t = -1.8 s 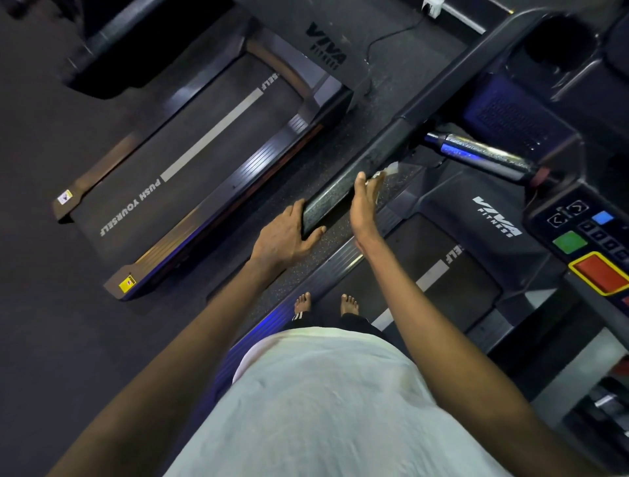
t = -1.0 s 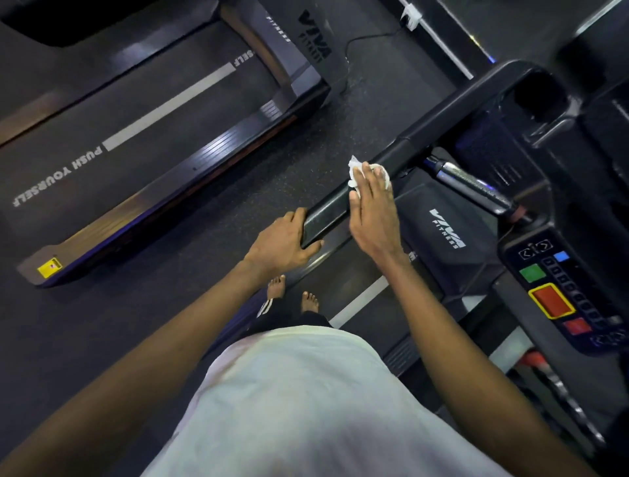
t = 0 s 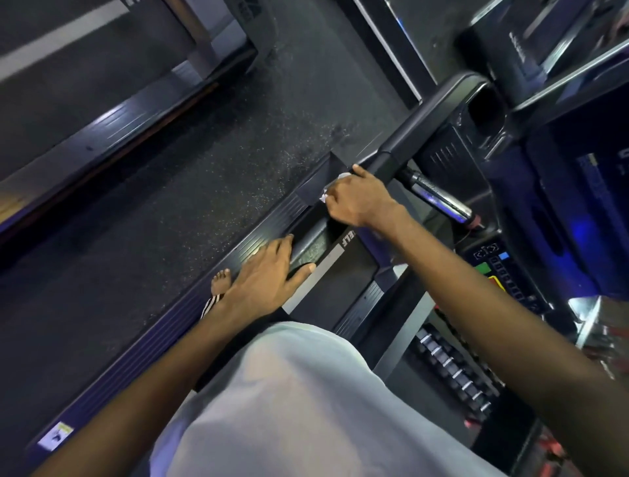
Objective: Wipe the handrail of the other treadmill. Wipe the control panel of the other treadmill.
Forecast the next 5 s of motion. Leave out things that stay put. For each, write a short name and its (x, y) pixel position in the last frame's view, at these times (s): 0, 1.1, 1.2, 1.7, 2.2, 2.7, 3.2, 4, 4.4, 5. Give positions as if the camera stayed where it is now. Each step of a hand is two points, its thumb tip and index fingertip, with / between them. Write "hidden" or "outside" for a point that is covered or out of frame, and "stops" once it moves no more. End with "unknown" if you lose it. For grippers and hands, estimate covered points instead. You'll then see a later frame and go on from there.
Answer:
white paper wipe: (335, 187) (381, 164) (387, 163) (387, 191) (369, 213) (362, 212) (356, 207) (388, 260) (484, 319) outside
left hand: (312, 264)/(288, 234) (337, 242)/(319, 206) (340, 242)/(319, 206) (335, 234)/(322, 205) (348, 220)/(332, 197) (362, 220)/(344, 187) (367, 216)/(348, 182) (377, 211)/(361, 182) (462, 235)/(469, 219) outside
right hand: (327, 194)/(336, 204) (373, 182)/(377, 161) (375, 179)/(386, 158) (375, 196)/(384, 188) (380, 214)/(357, 204) (366, 218)/(357, 204) (356, 212)/(347, 201) (399, 248)/(387, 248) (495, 305)/(479, 312) outside

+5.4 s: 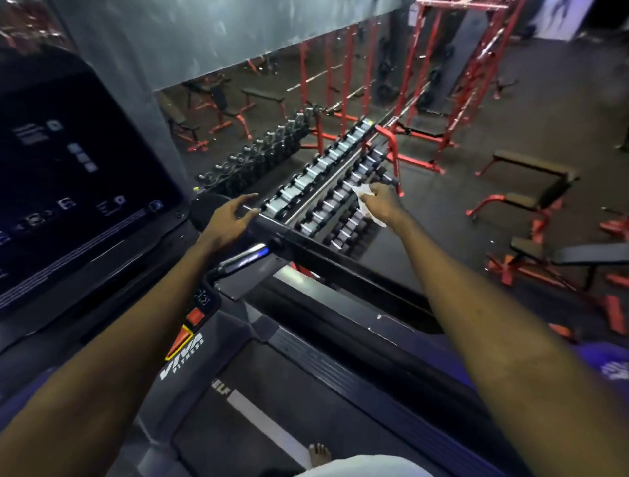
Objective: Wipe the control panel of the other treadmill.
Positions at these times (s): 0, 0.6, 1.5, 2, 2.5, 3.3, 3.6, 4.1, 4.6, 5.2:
white paper wipe: (368, 203) (391, 258) (419, 289) (423, 291) (445, 301) (443, 335) (420, 326) (457, 311) (423, 295) (415, 290)
left hand: (257, 213)/(258, 198) (313, 244)/(320, 234) (368, 269)/(367, 268) (371, 269)/(364, 270) (374, 266)/(366, 271) (378, 267)/(369, 270) stops
right hand: (360, 196)/(363, 196) (387, 266)/(390, 265) (401, 300)/(418, 290) (402, 302)/(421, 290) (422, 306)/(443, 299) (442, 304)/(445, 332) (455, 319)/(450, 332) (447, 315)/(451, 306) (429, 292)/(426, 303) (419, 285)/(413, 293)

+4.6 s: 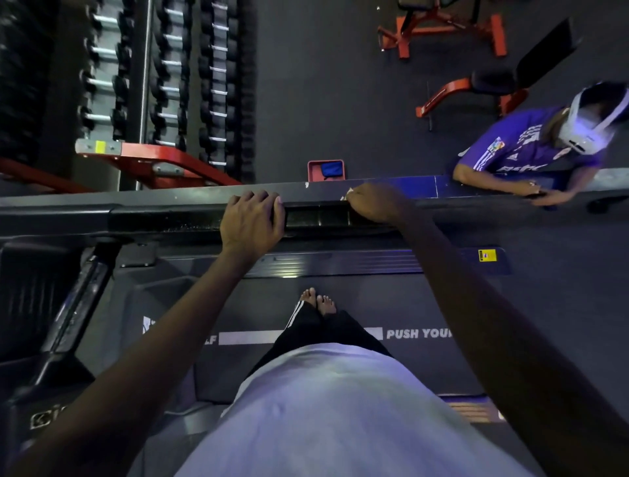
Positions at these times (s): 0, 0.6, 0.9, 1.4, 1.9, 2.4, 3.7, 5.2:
white paper wipe: (347, 196) (335, 197) (325, 193) (333, 196) (321, 213) (316, 230) (269, 213) (202, 229)
left hand: (275, 199)/(270, 210) (274, 199)/(271, 207) (244, 206)/(241, 202) (239, 211)/(217, 198) (231, 218)/(198, 202) (234, 222)/(199, 201) (204, 233)/(183, 206) (142, 249)/(131, 215)
right hand: (353, 191)/(354, 201) (338, 191)/(335, 197) (315, 194)/(307, 202) (339, 232)/(316, 215) (345, 243)/(309, 231) (333, 254)/(306, 240) (262, 246)/(255, 205) (228, 265)/(189, 237)

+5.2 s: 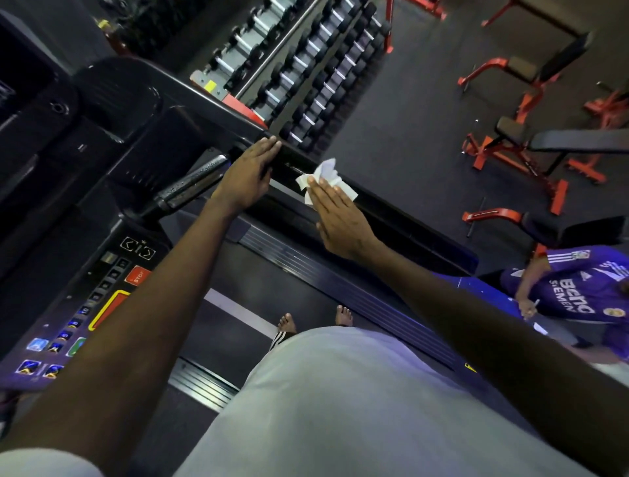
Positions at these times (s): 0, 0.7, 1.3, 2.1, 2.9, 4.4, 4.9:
white paper wipe: (325, 184) (328, 170) (311, 161) (294, 145) (289, 147) (221, 162) (193, 179)
left hand: (265, 172)/(277, 143) (261, 178)/(276, 143) (248, 178)/(257, 141) (254, 177)/(261, 146) (235, 173)/(247, 146) (166, 207)/(147, 192) (150, 218)/(131, 202)
right hand: (323, 222)/(313, 183) (307, 195)/(318, 156) (299, 203)/(296, 164) (296, 130)/(289, 146) (295, 186)/(275, 160) (232, 174)/(219, 151) (221, 209)/(195, 165)

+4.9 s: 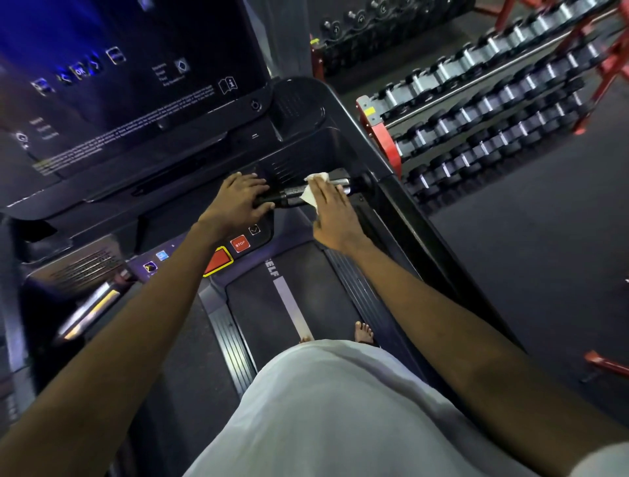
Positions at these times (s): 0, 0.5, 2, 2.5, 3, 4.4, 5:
white paper wipe: (314, 190) (294, 189) (311, 207) (334, 202) (349, 182) outside outside
left hand: (269, 206)/(264, 188) (265, 206)/(263, 189) (270, 204)/(275, 189) (274, 202)/(277, 186) (274, 199)/(277, 187) outside outside
right hand: (323, 223)/(322, 180) (299, 208)/(293, 183) (319, 210)/(321, 205) (344, 200)/(345, 197) (354, 184)/(343, 176) outside outside

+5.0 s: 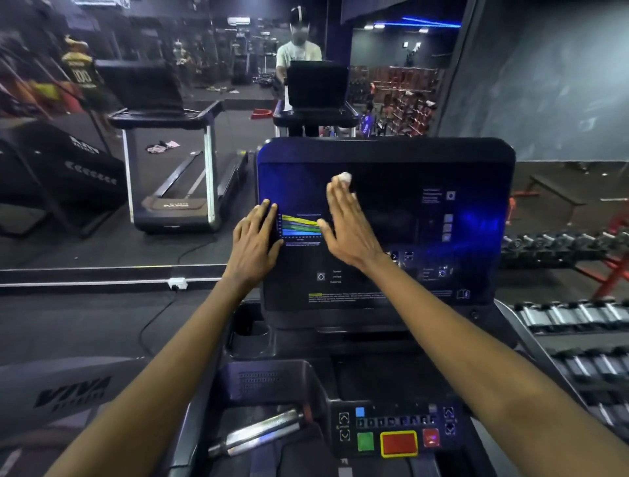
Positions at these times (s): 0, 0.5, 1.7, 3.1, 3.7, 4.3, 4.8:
white paper wipe: (344, 181) (307, 153) (294, 199) (302, 266) (288, 172) (298, 162) (312, 266)
left hand: (279, 244)/(271, 208) (275, 242)/(261, 206) (259, 269)/(255, 246) (261, 260)/(259, 246) (266, 226)/(252, 189) (267, 220)/(253, 181) (281, 258)/(253, 227)
right hand: (322, 219)/(334, 184) (288, 194)/(298, 158) (290, 240)/(287, 206) (303, 286)/(300, 256) (274, 200)/(285, 165) (289, 185)/(299, 152) (304, 291)/(310, 259)

